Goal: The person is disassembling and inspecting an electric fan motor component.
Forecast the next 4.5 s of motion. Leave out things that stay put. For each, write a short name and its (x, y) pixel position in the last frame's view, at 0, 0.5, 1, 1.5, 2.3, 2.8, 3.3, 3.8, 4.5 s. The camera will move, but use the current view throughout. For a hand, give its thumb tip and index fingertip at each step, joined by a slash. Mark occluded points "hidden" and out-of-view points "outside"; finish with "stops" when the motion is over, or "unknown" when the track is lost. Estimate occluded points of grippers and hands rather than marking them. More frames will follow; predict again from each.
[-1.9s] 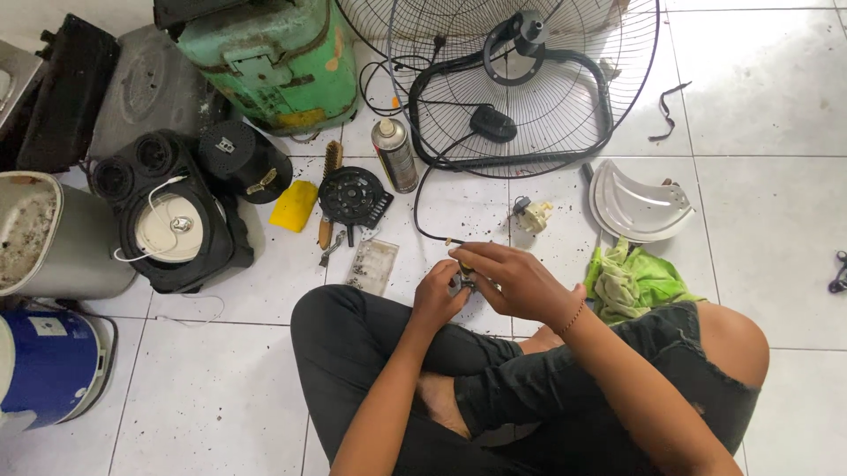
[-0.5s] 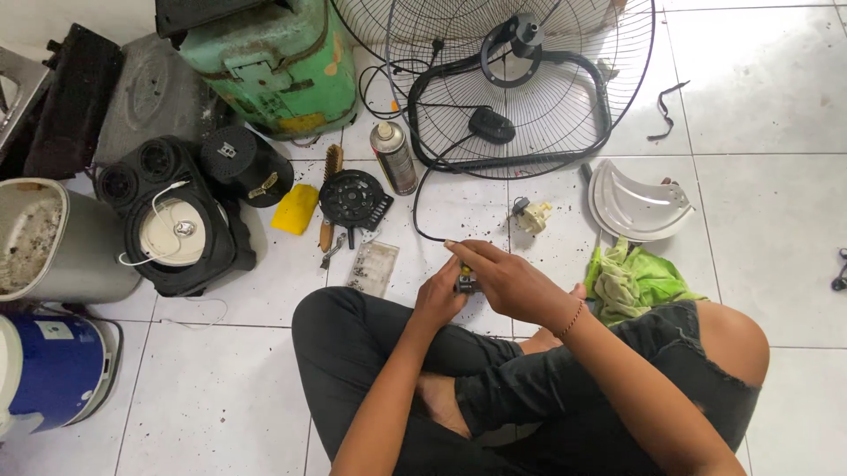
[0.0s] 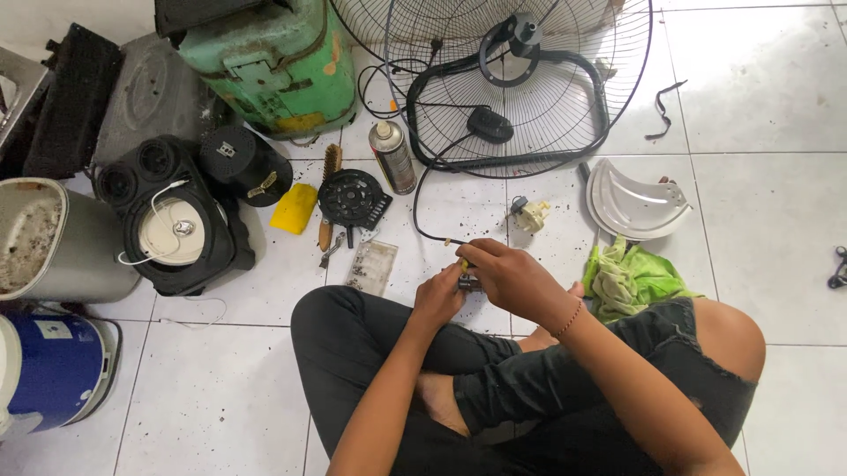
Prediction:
yellow and black screwdriver: (464, 263) (471, 271) (479, 272) (481, 272) (486, 263) (475, 257) (480, 251) (591, 241) (536, 285)
grey metal fan motor: (470, 282) (476, 294) (491, 308) (494, 304) (483, 278) (475, 275) (476, 275) (482, 276) (483, 281)
left hand: (461, 291)/(466, 271) (469, 290)/(472, 280) (473, 281)/(479, 275) (482, 297)/(483, 276) (489, 294)/(477, 262) (492, 292)/(476, 269) (488, 295)/(475, 264) (479, 303)/(469, 259) (467, 299)/(464, 264)
right hand: (475, 269)/(458, 250) (478, 276)/(463, 257) (485, 273)/(479, 252) (489, 271)/(475, 253) (490, 274)/(474, 249) (478, 270)/(466, 243) (483, 260)/(481, 226) (614, 186)/(612, 191) (536, 245)/(564, 234)

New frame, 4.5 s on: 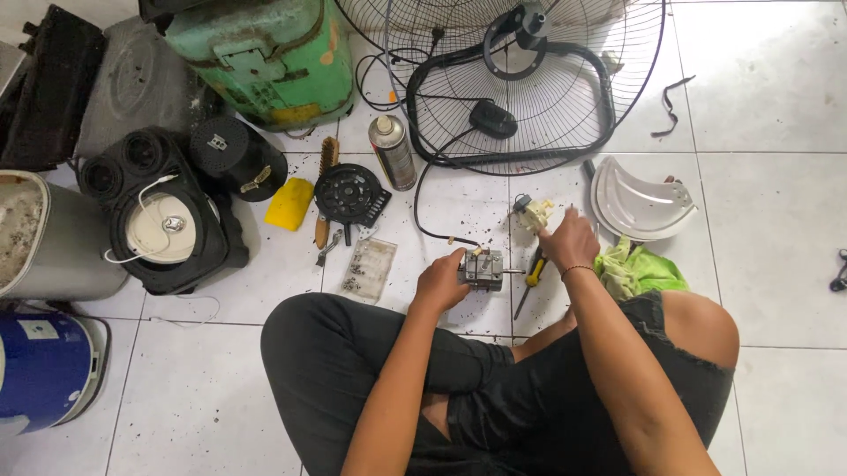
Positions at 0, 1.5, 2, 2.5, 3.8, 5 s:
cream plastic gearbox with black capacitor: (533, 214) (542, 193) (518, 222) (487, 228) (471, 226) (483, 237)
curved metal link arm: (328, 249) (355, 246) (491, 274) (501, 276) (487, 264) (484, 289)
left hand: (466, 287)/(463, 251) (364, 224)/(349, 218) (482, 247)/(477, 241) (494, 252)/(485, 251) (472, 239)/(464, 239) (466, 263)/(461, 255)
right hand: (537, 232)/(566, 222) (530, 209)/(566, 184) (531, 230)/(518, 202) (494, 252)/(498, 210) (443, 328)/(440, 325) (441, 314)/(444, 313)

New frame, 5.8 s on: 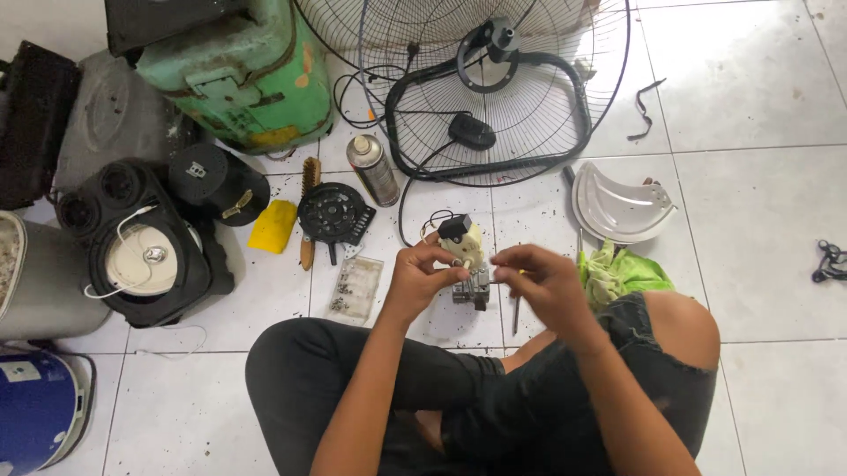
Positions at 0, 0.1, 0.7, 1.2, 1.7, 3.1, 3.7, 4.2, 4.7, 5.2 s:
cream plastic gearbox with black capacitor: (462, 242) (461, 237) (421, 230) (456, 246) (474, 248) (461, 251) (458, 244) (458, 242) (464, 248) (462, 251)
curved metal link arm: (475, 286) (480, 276) (493, 252) (477, 267) (477, 264) (478, 267) (484, 260) (476, 266) stops
left hand: (468, 274)/(457, 265) (470, 267)/(460, 260) (419, 235)/(418, 222) (439, 236)/(452, 228) (463, 250)/(464, 237) (448, 233)/(460, 223) (451, 242)/(452, 223) (465, 254)/(443, 220) (468, 260)/(452, 228) (469, 257)/(453, 237)
right hand: (495, 274)/(497, 261) (482, 279)/(485, 264) (493, 267)/(496, 257) (483, 275)/(486, 267) (485, 274)/(486, 266) (485, 275)/(485, 268) (492, 271)/(492, 262) (479, 273)/(483, 266) (489, 270)/(491, 262) (479, 279)/(482, 270)

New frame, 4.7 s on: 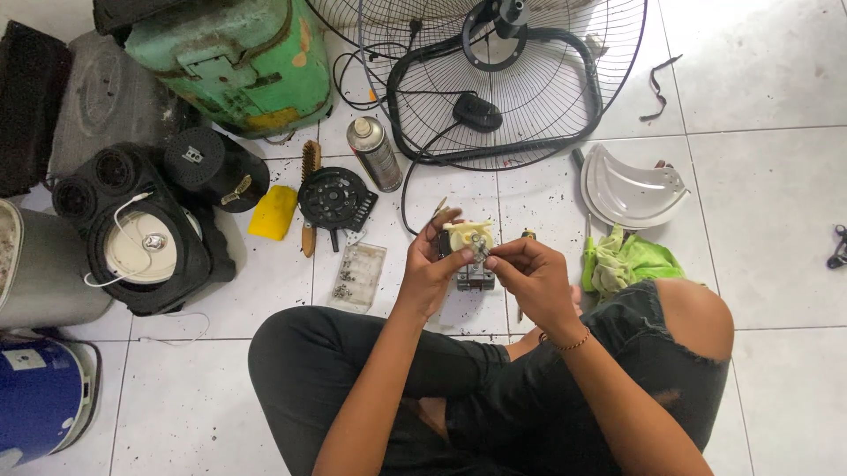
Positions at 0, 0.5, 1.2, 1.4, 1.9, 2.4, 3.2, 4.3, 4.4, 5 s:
cream plastic gearbox with black capacitor: (464, 239) (463, 242) (458, 241) (457, 242) (453, 241) (445, 241) (443, 233) (439, 243) (439, 243) (446, 242)
left hand: (469, 252)/(452, 218) (470, 249)/(453, 228) (471, 247)/(450, 230) (463, 239)/(448, 231) (456, 235)/(440, 233) (448, 229)/(433, 232) (445, 230)/(433, 223) (462, 247)/(440, 234) (461, 246)/(439, 235) (458, 253)/(449, 229)
right hand: (490, 262)/(492, 253) (480, 271)/(483, 262) (495, 254)/(494, 247) (490, 262)/(489, 254) (496, 252)/(496, 246) (478, 266)/(469, 256) (502, 258)/(494, 251) (502, 260)/(496, 256) (500, 261)/(493, 256) (511, 252)/(508, 248)

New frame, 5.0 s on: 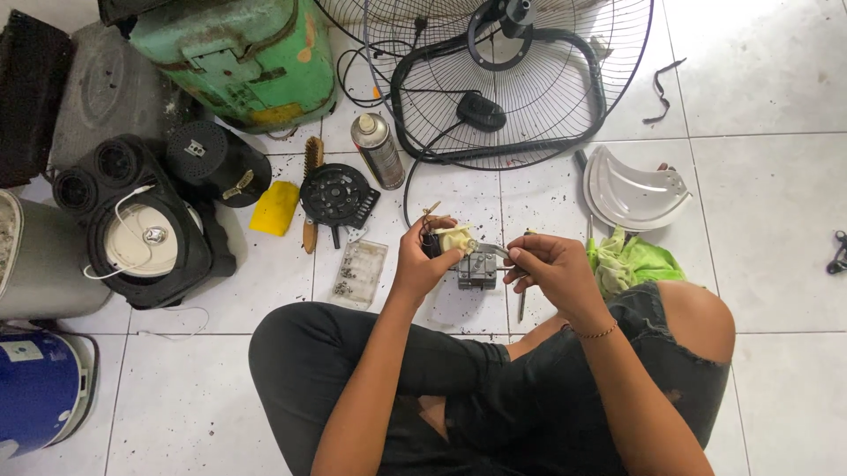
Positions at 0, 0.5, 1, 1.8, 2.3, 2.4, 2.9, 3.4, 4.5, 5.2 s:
cream plastic gearbox with black capacitor: (449, 241) (449, 239) (447, 239) (453, 249) (450, 244) (450, 242) (459, 250) (462, 256) stops
curved metal link arm: (492, 250) (494, 247) (509, 239) (476, 258) (464, 255) (464, 255) (486, 274) (486, 286) (482, 271) (485, 258)
left hand: (460, 252)/(452, 228) (465, 254)/(453, 227) (468, 246)/(450, 226) (455, 238)/(447, 231) (452, 232)/(445, 229) (453, 232)/(445, 230) (481, 257)/(466, 245) (481, 267)/(470, 252) (474, 271)/(465, 246) (474, 270)/(465, 247)
right hand: (513, 252)/(510, 247) (515, 249)/(512, 245) (528, 243)/(521, 237) (486, 259)/(480, 260) (474, 271)/(469, 272) (475, 270)/(472, 272) (493, 264)/(490, 254) (490, 271)/(491, 262) stops

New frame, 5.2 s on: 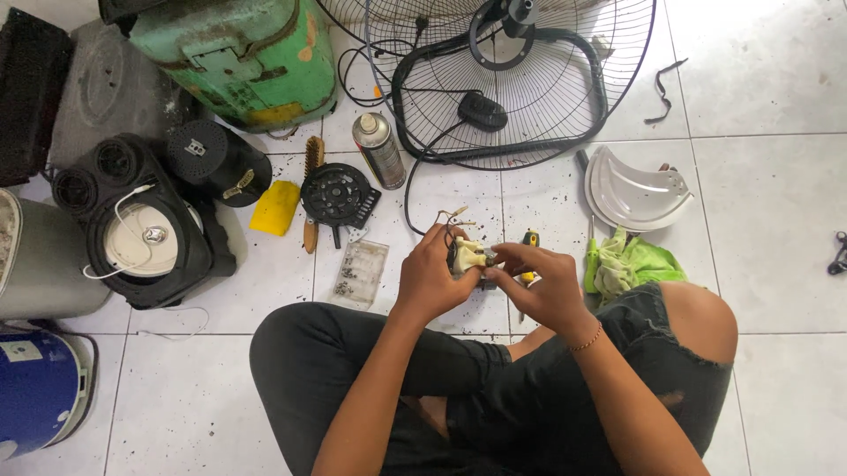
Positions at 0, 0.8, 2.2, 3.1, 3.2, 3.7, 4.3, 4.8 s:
yellow and black screwdriver: (527, 275) (527, 275) (580, 226) (569, 209) (562, 216) (546, 230) (539, 233) (521, 248)
cream plastic gearbox with black capacitor: (466, 257) (454, 249) (407, 232) (414, 237) (423, 238) (437, 241) (439, 242) (417, 240)
curved metal link arm: (488, 258) (488, 249) (439, 242) (442, 262) (445, 266) (464, 262) (467, 262) hidden
left hand: (477, 271)/(468, 246) (468, 267)/(455, 241) (405, 219)/(410, 218) (436, 238)/(424, 221) (446, 246)/(432, 226) (463, 258)/(446, 230) (465, 259)/(447, 230) (447, 255)/(426, 228)
right hand: (491, 269)/(492, 257) (530, 236)/(539, 234) (574, 221)/(606, 200) (611, 193)/(610, 207) (610, 202)/(611, 206) (596, 214)/(600, 195) (586, 218)/(597, 199) (543, 263)/(548, 239)

